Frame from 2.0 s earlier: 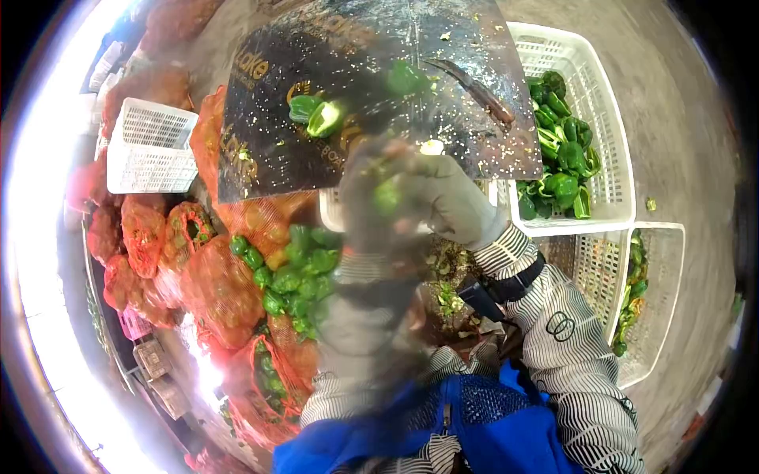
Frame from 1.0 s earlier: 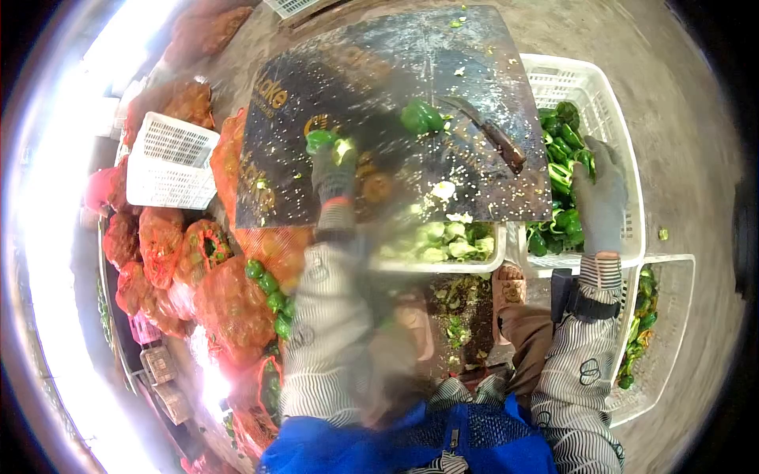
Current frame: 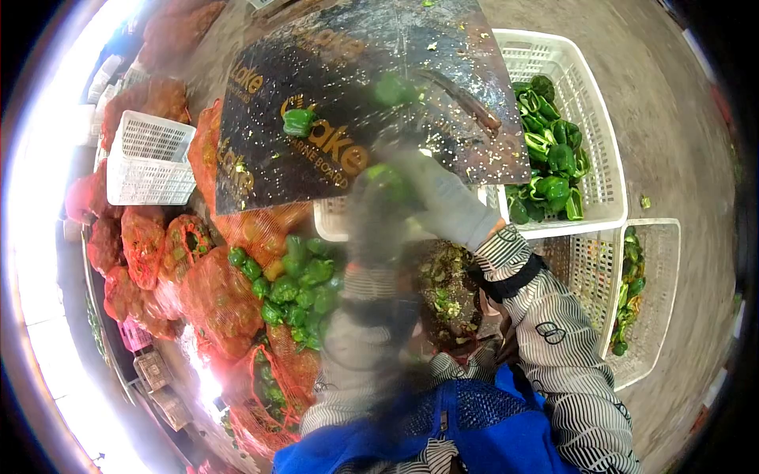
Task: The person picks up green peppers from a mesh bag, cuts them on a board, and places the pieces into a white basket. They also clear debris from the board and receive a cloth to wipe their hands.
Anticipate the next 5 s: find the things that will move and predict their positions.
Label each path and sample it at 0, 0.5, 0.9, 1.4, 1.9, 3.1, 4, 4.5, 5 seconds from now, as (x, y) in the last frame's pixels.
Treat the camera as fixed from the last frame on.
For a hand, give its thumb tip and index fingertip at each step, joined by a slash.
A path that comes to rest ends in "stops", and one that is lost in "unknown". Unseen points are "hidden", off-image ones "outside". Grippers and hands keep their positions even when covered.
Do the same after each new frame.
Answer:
green pepper half: (387, 181) (398, 178) (406, 166) (570, 110) hidden hidden hidden hidden hidden
green pepper half: (394, 90) (394, 90) (394, 90) (401, 88) (409, 151) (376, 198) (385, 208) (359, 206) (375, 212)
left hand: (381, 182)/(389, 168) (411, 189)/(404, 173) (410, 182)/(410, 163) (423, 85)/(390, 56) (443, 175)/(435, 137) (392, 207)/(395, 186) (371, 195)/(371, 169) (344, 193)/(335, 162) (356, 183)/(353, 166)
right hand: (403, 216)/(388, 144) (413, 184)/(391, 148) (415, 183)/(394, 149) (565, 121)/(575, 82) (462, 143)/(447, 124) (384, 240)/(383, 218) (396, 207)/(381, 201) (387, 210)/(380, 189) (392, 212)/(382, 190)

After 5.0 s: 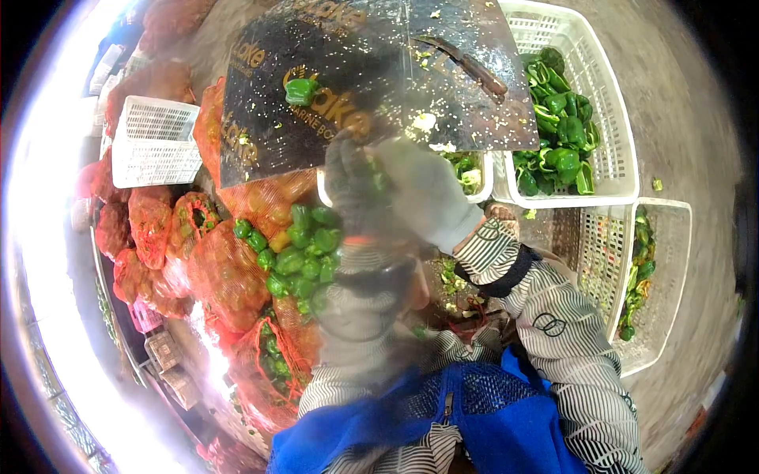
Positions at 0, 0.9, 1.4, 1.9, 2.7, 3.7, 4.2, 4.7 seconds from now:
green pepper half: (378, 178) (358, 170) (473, 114) (574, 103) (574, 103) (574, 103) (574, 103) hidden
green pepper half: (301, 91) (301, 91) (301, 91) (328, 94) (399, 147) (392, 163) (338, 162) (570, 52)
left hand: (353, 143)/(351, 127) (304, 153)/(344, 117) (382, 87)/(369, 62) (338, 96)/(318, 80) (430, 173)/(400, 118) (351, 151)/(397, 132) (332, 155)/(329, 126) (398, 200)/(384, 164)
right hand: (391, 171)/(380, 149) (391, 166)/(382, 140) (483, 97)/(481, 61) (539, 88)/(541, 66) (399, 180)/(393, 168) (388, 195)/(383, 180) (421, 172)/(410, 162) (545, 64)/(551, 47)

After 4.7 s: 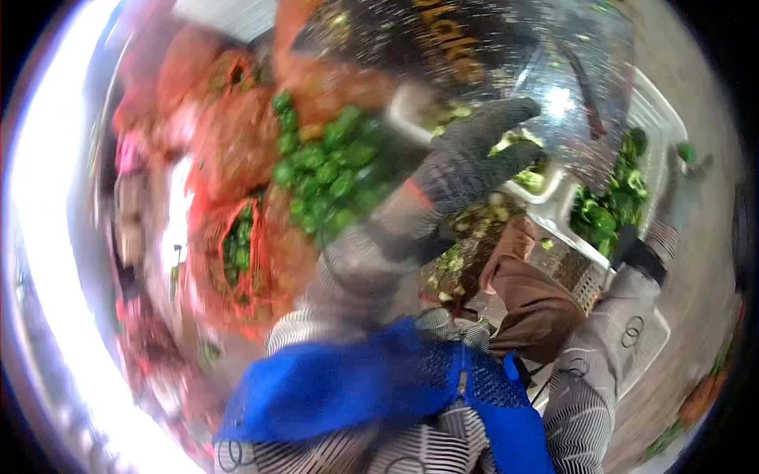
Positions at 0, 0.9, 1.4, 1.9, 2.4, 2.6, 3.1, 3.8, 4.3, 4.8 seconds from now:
knife with brown handle: (584, 89) (591, 95) (573, 84) (508, 89) (505, 79) (501, 85) (503, 116) (497, 129) (456, 102) (451, 97)
green bell pepper: hidden (282, 168) (475, 40) (480, 50) (481, 56) (487, 54) (485, 41) stops
green bell pepper: hidden hidden hidden hidden hidden hidden hidden (344, 92) (434, 50) (426, 56)
left hand: (526, 152)/(521, 115) (292, 164)/(277, 163) (490, 59)/(466, 16) (498, 66)/(469, 33) (484, 66)/(469, 41) (480, 65)/(467, 38) (440, 29)/(426, 28) (358, 99)/(332, 80) (430, 70)/(427, 44) (411, 76)/(407, 51)
right hand: (663, 144)/(670, 137) (589, 101)/(596, 85) (570, 100)/(578, 94) (519, 82)/(521, 81) (496, 70)/(508, 82) (489, 74)/(498, 86) (484, 129)/(490, 137) (480, 138)/(487, 135) (450, 93)/(465, 97) (437, 101)/(450, 98)

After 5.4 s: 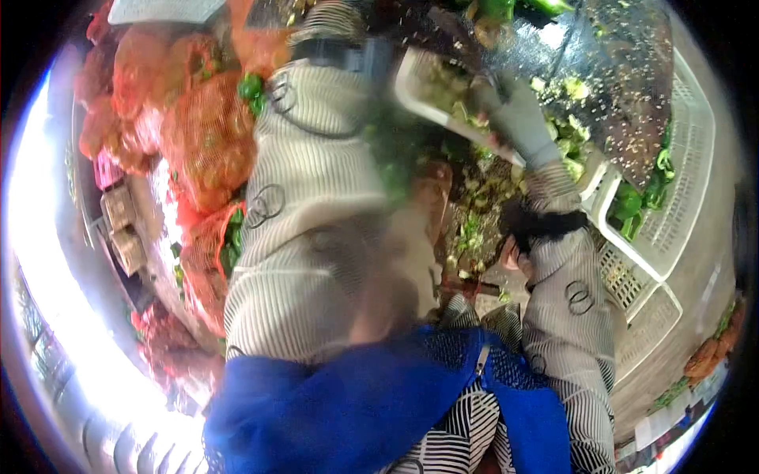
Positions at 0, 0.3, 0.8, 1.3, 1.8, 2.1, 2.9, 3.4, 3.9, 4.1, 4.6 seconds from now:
knife with brown handle: (474, 65) (507, 62) (511, 103) (506, 66) (492, 55) (496, 52) (505, 46) (516, 98) (490, 54) (464, 36) (438, 34)
green bell pepper: hidden hidden (347, 145) (447, 28) (446, 23) (439, 13) outside stops
left hand: outside (318, 141)/(308, 136) (350, 159)/(330, 134) (419, 41)/(424, 6) outside (423, 1)/(410, 1) (293, 79)/(281, 78) (319, 154)/(302, 135) (425, 19)/outside (417, 29)/outside (410, 33)/outside
right hand: (479, 83)/(487, 74) (504, 81)/(506, 79) (507, 141)/(524, 123) (497, 85)/(509, 81) (481, 77)/(503, 71) (466, 54)/(476, 49) (505, 75)/(507, 66) (512, 143)/(515, 130) (487, 74)/(497, 56) (453, 54)/(471, 26) (437, 54)/(452, 50)

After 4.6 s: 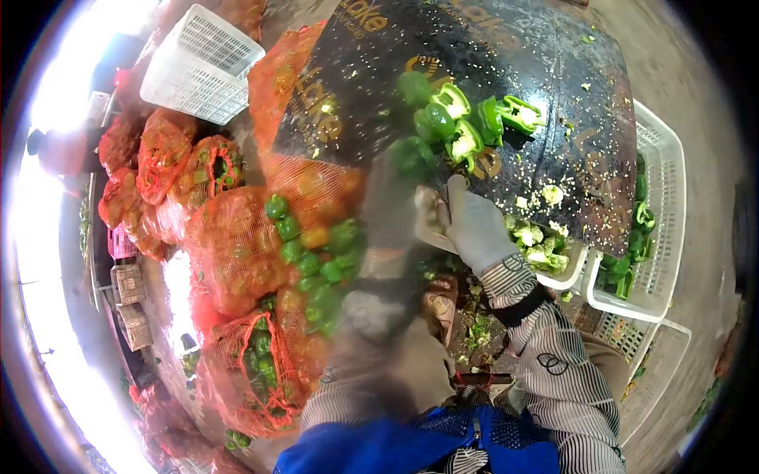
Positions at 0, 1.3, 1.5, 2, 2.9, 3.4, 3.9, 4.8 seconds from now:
knife with brown handle: (441, 184) (460, 167) (469, 199) (478, 209) (466, 182) (459, 169) (514, 161) (496, 193)
green bell pepper: (412, 158) hidden hidden (384, 95) stops
green bell pepper: hidden (375, 251) (365, 253) (442, 181) (442, 172) (424, 106) (429, 105) (442, 103)
green bell pepper: hidden (346, 237) (346, 237) (346, 237) (346, 237) (346, 237) (345, 237) (441, 152)
left hand: (420, 182)/(420, 151) (387, 254)/(366, 233) (379, 254)/(348, 241) (439, 191)/(434, 148) (433, 187)/(429, 151) (400, 108)/(389, 97) (377, 235)/(361, 222) (453, 177)/(414, 133)
right hand: (442, 202)/(452, 195) (463, 184)/(465, 182) (476, 228)/(479, 227) (484, 230)/(494, 222) (461, 226)/(468, 217) (473, 186)/(484, 174) (507, 188)/(512, 172) (497, 216)/(504, 188)

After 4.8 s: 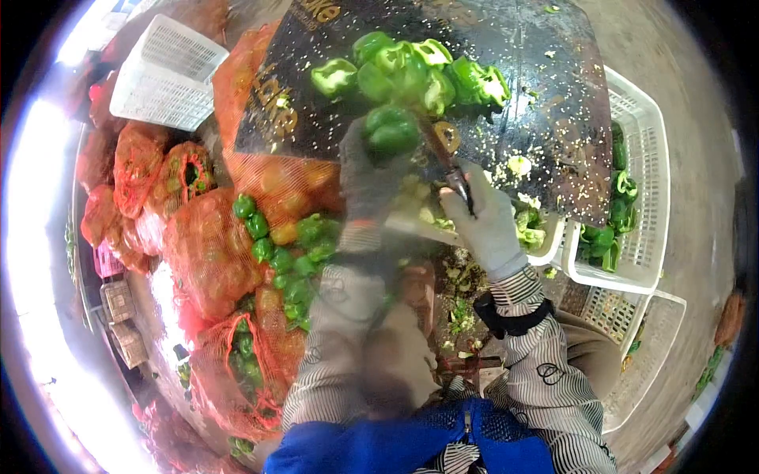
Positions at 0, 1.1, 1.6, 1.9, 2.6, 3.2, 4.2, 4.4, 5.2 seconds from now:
knife with brown handle: (448, 166) (411, 175) (421, 133) (461, 167) (471, 217) hidden (528, 233) (577, 136) (592, 114)
green bell pepper: (390, 130) (377, 115) (378, 94) stops
green bell pepper: hidden hidden hidden (316, 227) (374, 183) (424, 155) (426, 144) (443, 141) (545, 166)
left hand: (405, 156)/(358, 114) (376, 116)/(334, 113) (303, 211)/(285, 203) (325, 232)/(293, 218) (384, 190)/(366, 161) (418, 140)/(403, 129) (431, 132)/(398, 124) (464, 152)/(417, 130) (558, 187)/(556, 137)
right hand: (451, 190)/(458, 160) (423, 196)/(432, 181) (427, 146)/(430, 143) (467, 197)/(469, 194) (472, 240)/(478, 210) (465, 208)/(477, 187) (521, 254)/(531, 238) (573, 161)/(584, 145) (560, 128)/(548, 123)

